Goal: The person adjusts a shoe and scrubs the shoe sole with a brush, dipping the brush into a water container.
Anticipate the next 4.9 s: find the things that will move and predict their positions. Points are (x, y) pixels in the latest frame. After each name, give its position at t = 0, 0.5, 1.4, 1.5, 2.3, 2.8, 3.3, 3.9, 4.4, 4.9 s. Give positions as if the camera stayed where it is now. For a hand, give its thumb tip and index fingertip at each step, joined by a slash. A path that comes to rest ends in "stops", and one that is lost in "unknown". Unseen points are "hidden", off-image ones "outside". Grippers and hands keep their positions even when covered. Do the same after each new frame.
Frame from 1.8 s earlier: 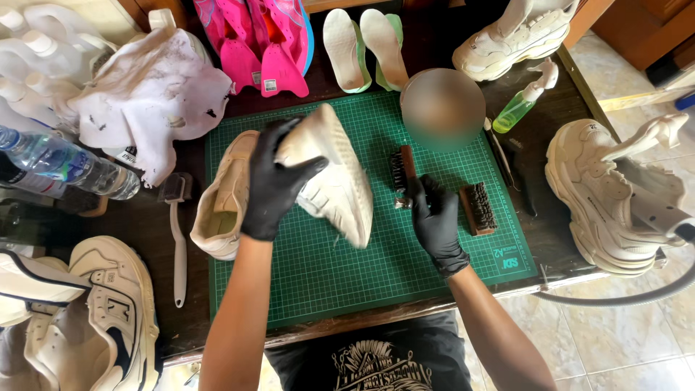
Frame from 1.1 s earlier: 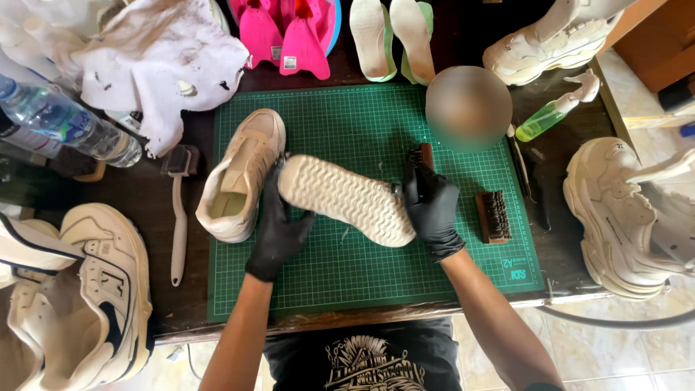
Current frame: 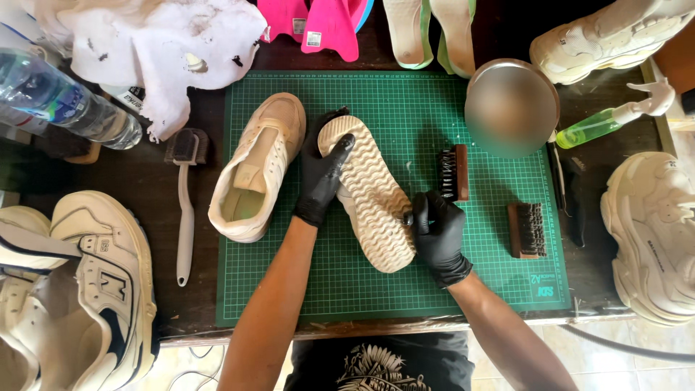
white sneaker with zigzag tread: (367, 193) (367, 179) stops
slim black detailing brush: (409, 218) (418, 217) (400, 192) (385, 202) (386, 192) (399, 179) (405, 176) (401, 192) (410, 183) (416, 176)
left hand: (355, 132)/(343, 110) (343, 125)/(338, 103) stops
right hand: (422, 194)/(418, 218) (418, 188)/(428, 209) (392, 176)/(407, 189) (396, 173)/(408, 181) (399, 169)/(408, 178) (410, 157)/(419, 172) (414, 152)/(423, 168) (413, 164)/(424, 177) (423, 158)/(433, 172) (429, 154)/(439, 169)

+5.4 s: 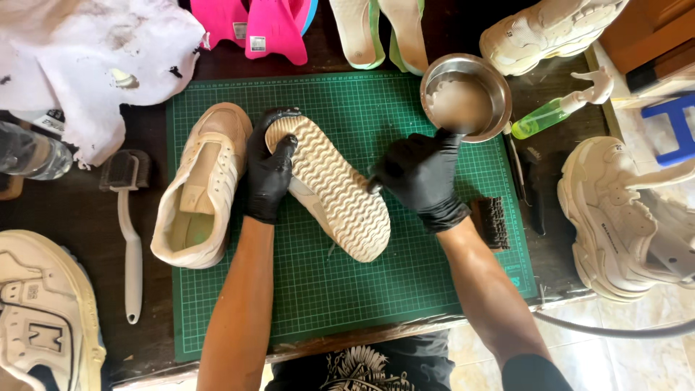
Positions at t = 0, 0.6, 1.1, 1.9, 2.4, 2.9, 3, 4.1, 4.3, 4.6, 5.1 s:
slim black detailing brush: (376, 185) (370, 195) (370, 192) (376, 192) (371, 196) (371, 184) (372, 196) (370, 180) (370, 191) (372, 189) (360, 201)
right hand: (380, 159)/(391, 172) (376, 167)/(388, 177) (376, 164)/(391, 176) (386, 162)/(398, 174) (380, 166)/(391, 177) (384, 156)/(393, 169) (378, 162)/(390, 174) (372, 155)/(384, 169) (373, 160)/(385, 173) (370, 163)/(383, 173) (364, 165)/(375, 181)

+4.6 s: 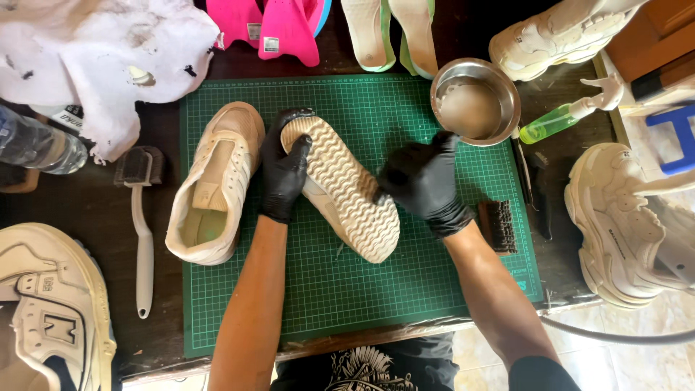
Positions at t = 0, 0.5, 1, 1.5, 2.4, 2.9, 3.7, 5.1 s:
slim black detailing brush: (381, 193) (370, 204) (360, 209) (348, 211) (350, 204) (350, 210) (358, 201) (373, 188)
right hand: (380, 168)/(393, 177) (375, 169)/(386, 185) (359, 177)/(374, 190) (345, 183)/(365, 193) (339, 179)/(361, 187) (342, 180)/(358, 189) (357, 173)/(372, 180) (370, 159)/(387, 169)

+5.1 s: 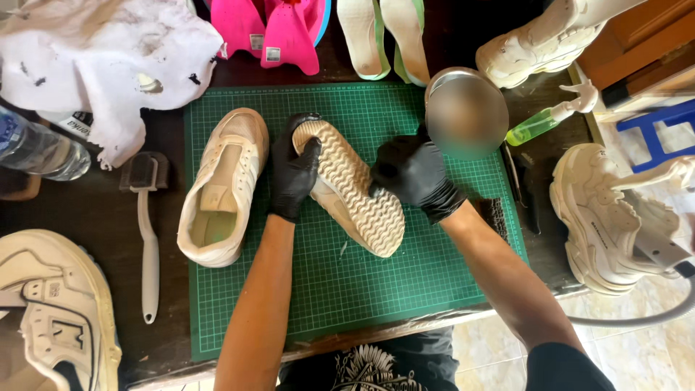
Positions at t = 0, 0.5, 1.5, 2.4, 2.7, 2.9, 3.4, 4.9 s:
slim black detailing brush: (375, 188) (377, 190) (387, 179) (394, 184) (395, 184) (373, 187) (367, 178) (491, 113)
right hand: (372, 160)/(388, 170) (379, 158)/(391, 169) (391, 153)/(401, 159) (393, 162)/(406, 170) (394, 159)/(408, 167) (376, 160)/(388, 168) (373, 158)/(385, 164) (467, 109)/(483, 98)

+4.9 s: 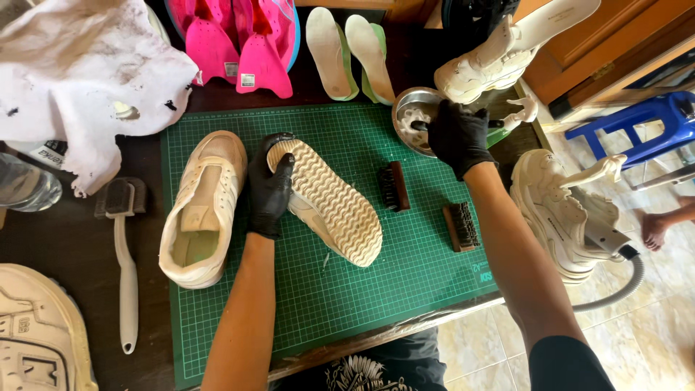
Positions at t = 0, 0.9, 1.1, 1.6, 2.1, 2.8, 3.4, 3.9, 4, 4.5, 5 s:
slim black detailing brush: (451, 125) (385, 144) (333, 181) (343, 175) (349, 176) (348, 188) (350, 179) (343, 184) (339, 182) (330, 181) (331, 186)
right hand: (430, 122)/(443, 112) (389, 130)/(400, 137) (328, 158)/(351, 170) (347, 153)/(358, 172) (349, 157)/(357, 169) (353, 157)/(361, 170) (355, 157)/(362, 169) (343, 164)/(353, 176) (348, 158)/(356, 173) (338, 159)/(347, 169) (326, 161)/(340, 174)

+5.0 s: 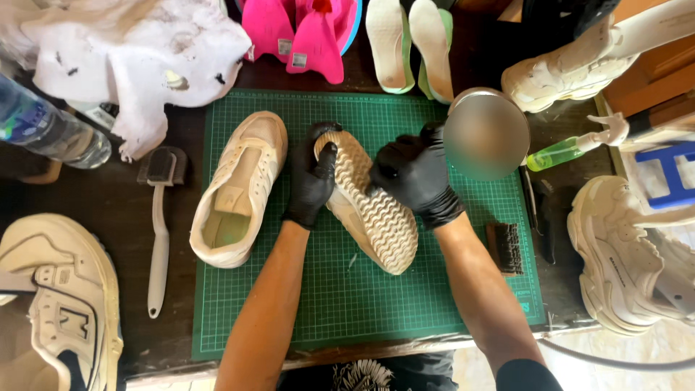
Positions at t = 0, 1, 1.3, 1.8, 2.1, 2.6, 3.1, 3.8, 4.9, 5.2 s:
slim black detailing brush: (374, 188) (368, 196) (363, 189) (367, 188) (372, 186) (368, 204) (366, 204) (387, 191) stops
right hand: (372, 160)/(385, 177) (364, 171)/(383, 181) (368, 167)/(381, 178) (368, 162)/(384, 177) (377, 165)/(390, 178) (371, 178)/(384, 190) (367, 174)/(382, 188) (389, 165)/(399, 179) (395, 161)/(403, 173) (392, 157)/(399, 172)

